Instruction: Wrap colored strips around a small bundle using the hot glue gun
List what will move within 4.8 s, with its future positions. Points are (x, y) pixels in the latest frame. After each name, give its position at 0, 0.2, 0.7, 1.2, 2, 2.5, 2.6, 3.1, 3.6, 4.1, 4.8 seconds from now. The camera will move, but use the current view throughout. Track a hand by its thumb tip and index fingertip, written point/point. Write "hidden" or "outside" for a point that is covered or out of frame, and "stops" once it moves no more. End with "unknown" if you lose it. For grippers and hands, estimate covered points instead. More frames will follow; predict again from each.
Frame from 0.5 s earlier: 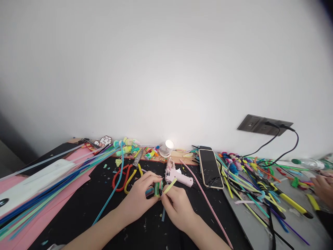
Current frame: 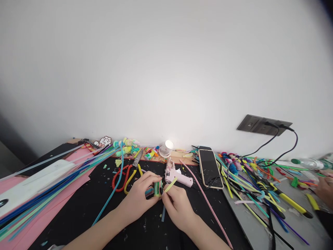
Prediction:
small teal and yellow pipe cleaner bundle: (157, 189) (158, 187) (160, 183) (158, 184) (157, 181) (150, 171) (150, 171) (146, 172) stops
pink hot glue gun: (175, 176) (175, 176) (175, 176) (175, 176) (175, 176) (172, 174) (172, 174) (177, 168) (172, 180) (171, 180) (173, 177)
left hand: (156, 192)/(163, 183) (157, 190)/(164, 180) (159, 190)/(164, 173) (157, 190)/(163, 176) (159, 188)/(161, 172) (146, 166)/(148, 169) (145, 166)/(148, 170) (142, 165)/(146, 167) (146, 167)/(149, 171) stops
right hand: (164, 191)/(167, 203) (165, 189)/(167, 200) (170, 181)/(170, 195) (167, 183)/(168, 197) (169, 181)/(171, 195) (180, 184)/(176, 170) (180, 184)/(178, 171) (177, 175)/(176, 166) (167, 186)/(169, 187) (166, 187)/(170, 187) (168, 183)/(169, 184)

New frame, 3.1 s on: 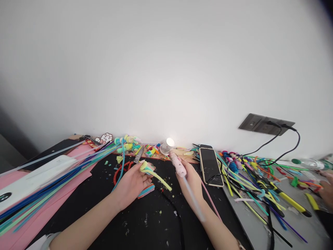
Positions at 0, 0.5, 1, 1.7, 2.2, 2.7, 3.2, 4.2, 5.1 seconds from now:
pink hot glue gun: (178, 165) (173, 176) (173, 177) (174, 174) (175, 174) (175, 174) (175, 172) (166, 172) (166, 172)
left hand: (143, 162)/(148, 164) (148, 163)/(150, 167) (149, 163)/(152, 168) (148, 163)/(151, 168) (147, 163)/(152, 165) (148, 163)/(154, 161) unknown
right hand: (178, 172)/(177, 164) (168, 183)/(170, 184) (168, 183)/(171, 184) (169, 180)/(170, 181) (170, 180)/(169, 181) (169, 180)/(167, 177) (171, 177)/(171, 178) (170, 194)/(156, 179) (170, 177)/(166, 184)

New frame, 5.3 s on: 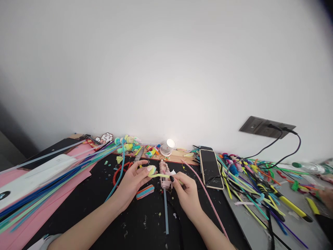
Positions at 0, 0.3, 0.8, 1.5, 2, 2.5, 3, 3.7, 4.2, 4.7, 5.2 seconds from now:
small teal and yellow pipe cleaner bundle: (152, 172) (153, 174) (157, 179) (159, 186) (160, 188) (159, 189) (158, 191) (157, 191) (158, 185) (158, 182) (158, 179)
left hand: (150, 166)/(148, 162) (153, 169)/(149, 162) (157, 185)/(155, 167) (160, 194)/(163, 176) (158, 195)/(164, 178) (158, 196)/(165, 180) (158, 194)/(163, 190) (154, 193)/(163, 188) (154, 192)/(162, 181) (158, 188)/(161, 177) (161, 183)/(160, 173)
right hand: (172, 177)/(168, 185) (175, 175)/(172, 186) (176, 174)/(174, 184) (171, 184)/(169, 192) (165, 189)/(163, 197) (162, 191)/(160, 199) (163, 190)/(159, 197) (162, 192)/(157, 200) (164, 191)/(156, 194) (171, 177)/(165, 185) (172, 174)/(168, 184)

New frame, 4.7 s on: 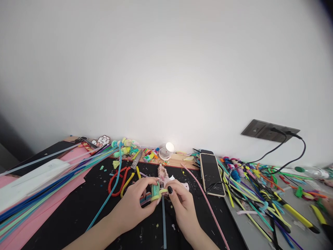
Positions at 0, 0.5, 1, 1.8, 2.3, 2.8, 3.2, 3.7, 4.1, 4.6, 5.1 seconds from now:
small teal and yellow pipe cleaner bundle: (156, 192) (156, 188) (155, 186) (155, 191) (155, 195) stops
left hand: (155, 198)/(159, 185) (158, 193)/(158, 181) (155, 181)/(158, 180) (157, 201)/(157, 185) (154, 200)/(159, 189) (149, 201)/(161, 191) (148, 201)/(162, 191) (149, 199)/(160, 190) stops
right hand: (169, 187)/(162, 196) (170, 183)/(166, 194) (169, 183)/(165, 194) (168, 186)/(165, 197) (163, 196)/(162, 207) (161, 201)/(161, 213) (159, 201)/(160, 213) (162, 196)/(162, 206) (162, 197)/(162, 208) (160, 199)/(160, 210) (160, 199)/(159, 213)

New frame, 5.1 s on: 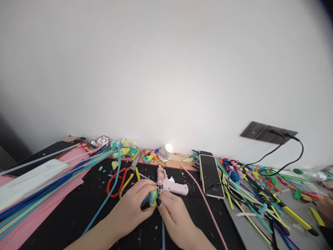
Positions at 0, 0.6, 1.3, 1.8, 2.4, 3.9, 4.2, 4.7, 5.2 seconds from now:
small teal and yellow pipe cleaner bundle: (153, 198) (154, 198) (153, 198) (153, 197) (153, 194) (154, 195) (155, 192) (154, 190) (150, 183)
left hand: (148, 199)/(159, 190) (148, 199)/(159, 191) (147, 199)/(159, 191) (147, 199)/(159, 190) (149, 195)/(159, 185) (153, 199)/(160, 189) (155, 201)/(161, 183) (154, 185)/(158, 184) (148, 175)/(155, 175)
right hand: (159, 200)/(158, 214) (158, 200)/(159, 215) (158, 200)/(160, 215) (158, 201)/(159, 216) (162, 195)/(163, 208) (163, 197)/(160, 206) (168, 195)/(164, 204) (165, 200)/(159, 204) (173, 193)/(167, 187)

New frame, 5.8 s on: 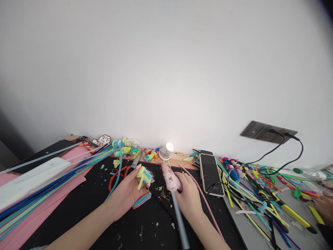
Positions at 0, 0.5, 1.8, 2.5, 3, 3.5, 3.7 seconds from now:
small teal and yellow pipe cleaner bundle: (145, 176) (145, 175) (146, 177) (146, 175) (154, 183) (157, 190) (157, 194)
pink hot glue gun: (171, 179) (168, 189) (168, 192) (169, 179) stops
left hand: (142, 166)/(144, 171) (146, 167)/(146, 174) (147, 168)/(146, 177) (144, 168)/(146, 172) (154, 179)/(154, 180) (160, 189)/(158, 187) (161, 195)/(159, 191)
right hand: (175, 186)/(172, 176) (167, 196)/(164, 193) (168, 194)/(167, 190) (178, 188)/(174, 176) (162, 200)/(162, 199) (173, 194)/(165, 201) (173, 195)/(165, 200)

